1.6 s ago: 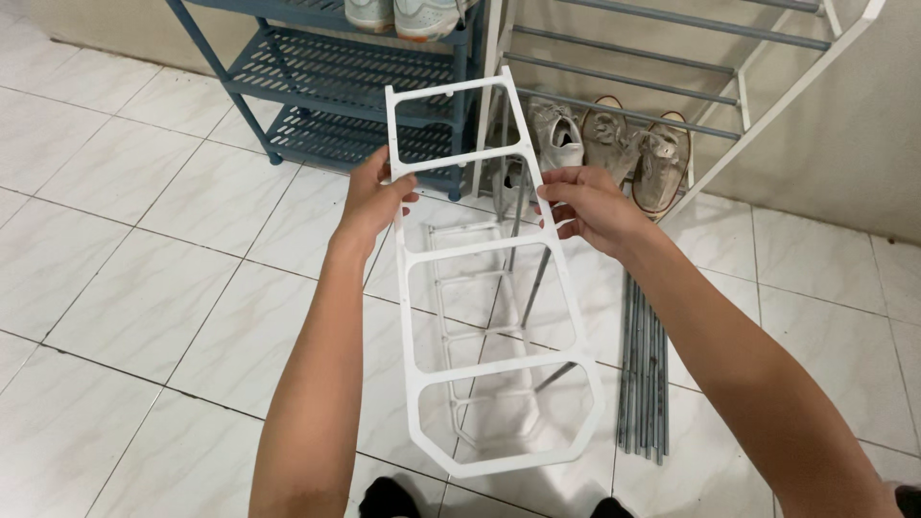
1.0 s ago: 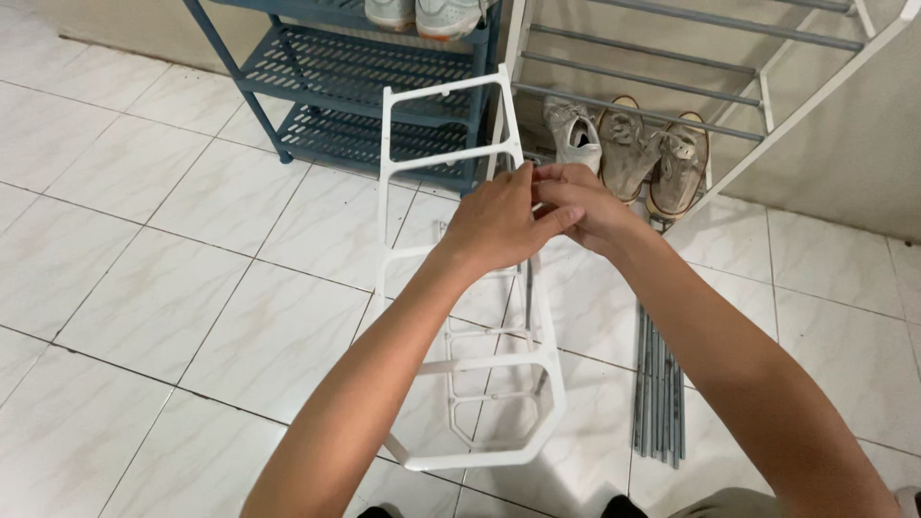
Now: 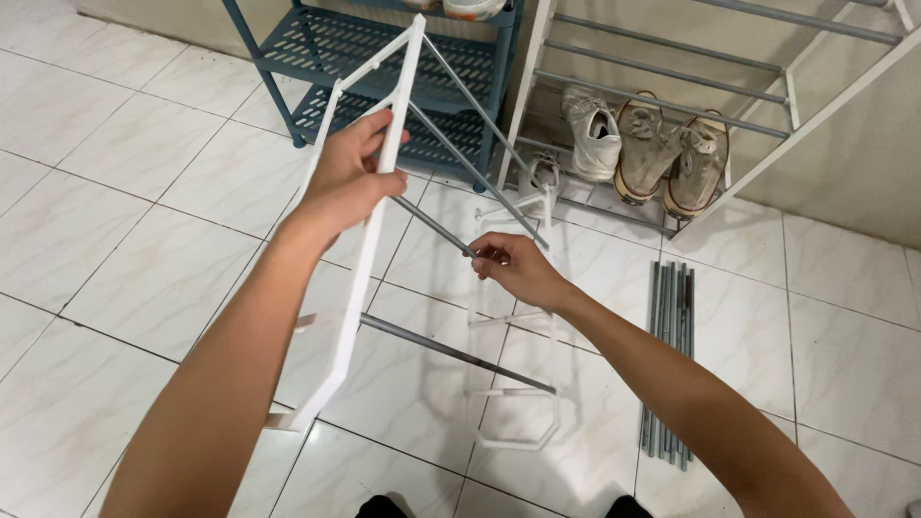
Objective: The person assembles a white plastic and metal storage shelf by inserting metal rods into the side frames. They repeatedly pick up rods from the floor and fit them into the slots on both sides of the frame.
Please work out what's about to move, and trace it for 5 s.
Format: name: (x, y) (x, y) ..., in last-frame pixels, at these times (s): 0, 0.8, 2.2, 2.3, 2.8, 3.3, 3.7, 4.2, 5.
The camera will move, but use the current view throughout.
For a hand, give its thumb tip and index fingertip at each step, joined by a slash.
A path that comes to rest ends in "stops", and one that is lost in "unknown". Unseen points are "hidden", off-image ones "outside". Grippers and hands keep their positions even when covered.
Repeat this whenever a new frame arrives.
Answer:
white plastic shelf frame with metal rods: (424, 252) (532, 287) (544, 277) (545, 274) (552, 277) (560, 275) (557, 278) (559, 273) (562, 272)
gray metal rod: (458, 354) (517, 362) (519, 351) (521, 349) (536, 348) (540, 348) (538, 351) (536, 346) (545, 345)
left hand: (401, 185)/(392, 116) (430, 251)/(426, 216) (640, 326)/(646, 307) (648, 346)/(647, 330) (661, 369)/(649, 359) (660, 386)/(641, 383) (662, 390)/(639, 383) (644, 383)/(627, 378) (639, 376)/(623, 372)
right hand: (475, 264)/(470, 259) (528, 283)/(517, 277) (670, 328)/(681, 324) (669, 341)/(667, 343) (668, 345)/(654, 365) (677, 344)/(663, 366) (674, 345)/(662, 368) (662, 400)/(650, 388) (661, 400)/(660, 383)

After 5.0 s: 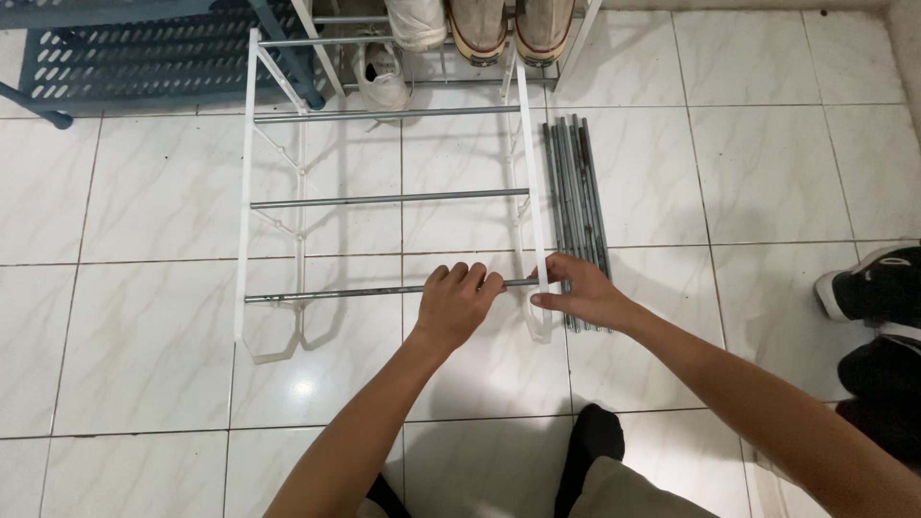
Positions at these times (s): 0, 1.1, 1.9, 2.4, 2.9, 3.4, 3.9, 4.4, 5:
right hand: (534, 301)/(535, 280) (534, 294)/(544, 246) (529, 302)/(541, 258) (535, 294)/(533, 270) (537, 293)/(535, 274) (535, 288)/(535, 284) stops

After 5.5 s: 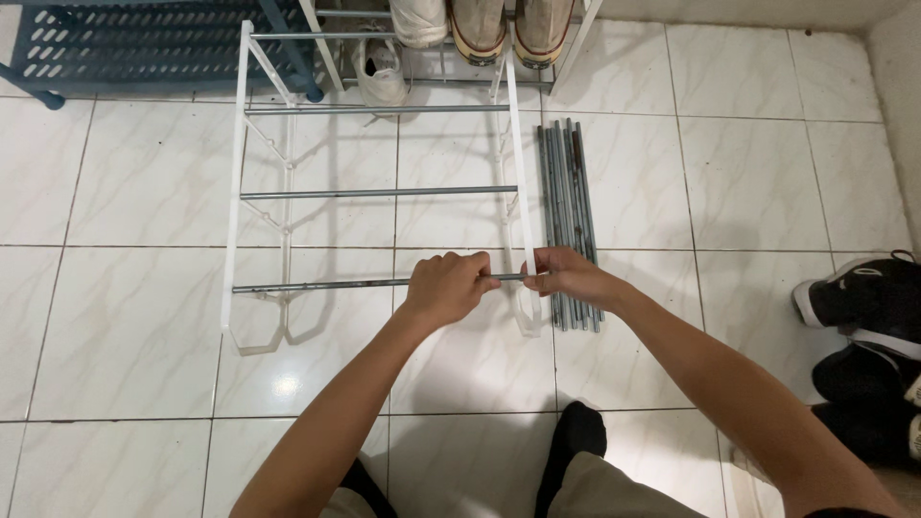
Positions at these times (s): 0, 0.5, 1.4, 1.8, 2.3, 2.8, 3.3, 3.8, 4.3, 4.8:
left hand: (497, 284)/(474, 282) (484, 284)/(463, 281) (488, 266)/(468, 261) (477, 287)/(471, 259) (322, 288)/(317, 228) (252, 295)/(199, 249) (236, 297)/(216, 259) stops
right hand: (523, 281)/(526, 281) (526, 281)/(527, 282) (522, 282)/(523, 277) (504, 280)/(490, 225) (357, 263)/(339, 233) (260, 291)/(254, 273) (249, 288)/(257, 284) (251, 278)/(266, 282) (246, 285)/(255, 280) (252, 281)/(266, 281)

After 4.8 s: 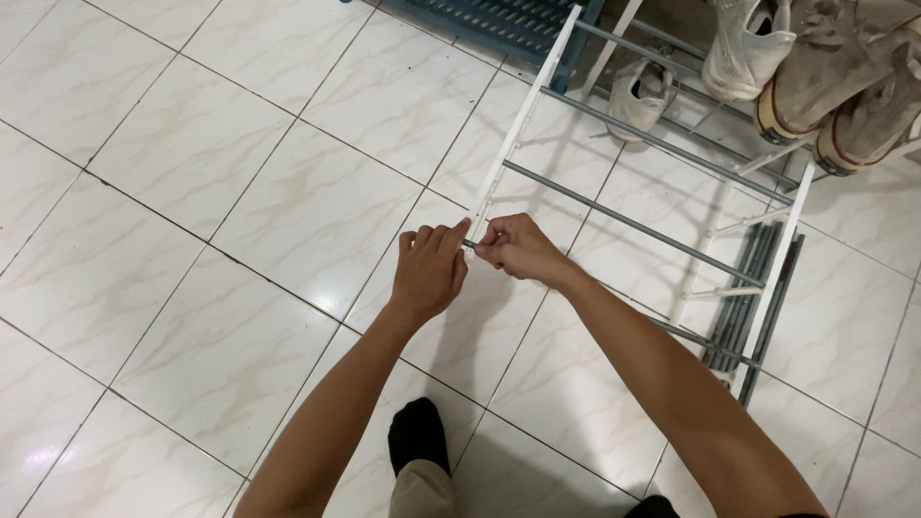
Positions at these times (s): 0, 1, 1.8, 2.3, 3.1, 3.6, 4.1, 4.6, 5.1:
gray metal rod: (610, 304) (611, 304) (613, 313) (617, 303) (651, 313) (858, 269) outside outside (820, 306)
left hand: (459, 255)/(467, 221) (459, 255)/(465, 220) (459, 254)/(467, 221) (459, 254)/(466, 220) (463, 249)/(462, 214) (605, 286)/(598, 283) (777, 344)/(765, 340) (833, 389)/(811, 389) (800, 365)/(819, 348)
right hand: (478, 247)/(489, 254) (479, 238)/(483, 261) (481, 253)/(493, 259) (488, 255)/(497, 259) (525, 235)/(530, 260) (630, 290)/(643, 277) (917, 292)/outside (896, 322)/(891, 304) (807, 358)/(810, 352)

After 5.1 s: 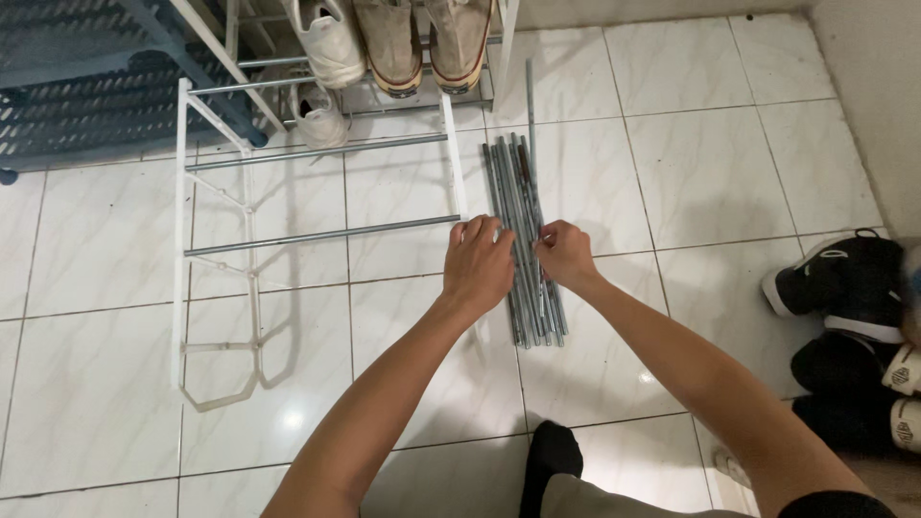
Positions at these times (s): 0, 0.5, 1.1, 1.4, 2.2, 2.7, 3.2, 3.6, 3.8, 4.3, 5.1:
white plastic shelf frame with metal rods: (325, 235) (329, 238) (334, 238) (325, 235) (331, 255) (336, 265) (331, 269) (322, 265) (323, 268) (324, 280) (331, 270)
gray metal rod: (535, 194) (529, 237) stops
left hand: (506, 261)/(509, 239) (514, 255)/(513, 243) (517, 252)/(517, 242) (502, 237)/(500, 216) (418, 271)/(408, 274) (425, 284)/(416, 279) (415, 280)/(416, 279) (418, 275)/(408, 278) (426, 274)/(405, 278) (428, 282)/(408, 282) (418, 282)/(394, 281)
right hand: (538, 244)/(543, 236) (529, 261)/(535, 257) (518, 266)/(534, 259) (516, 244)/(524, 239) (464, 277)/(475, 227) (480, 281)/(477, 233) (470, 283)/(465, 259) (469, 282)/(464, 262) (470, 282)/(464, 264) (471, 286)/(466, 266) (466, 273)/(474, 261)

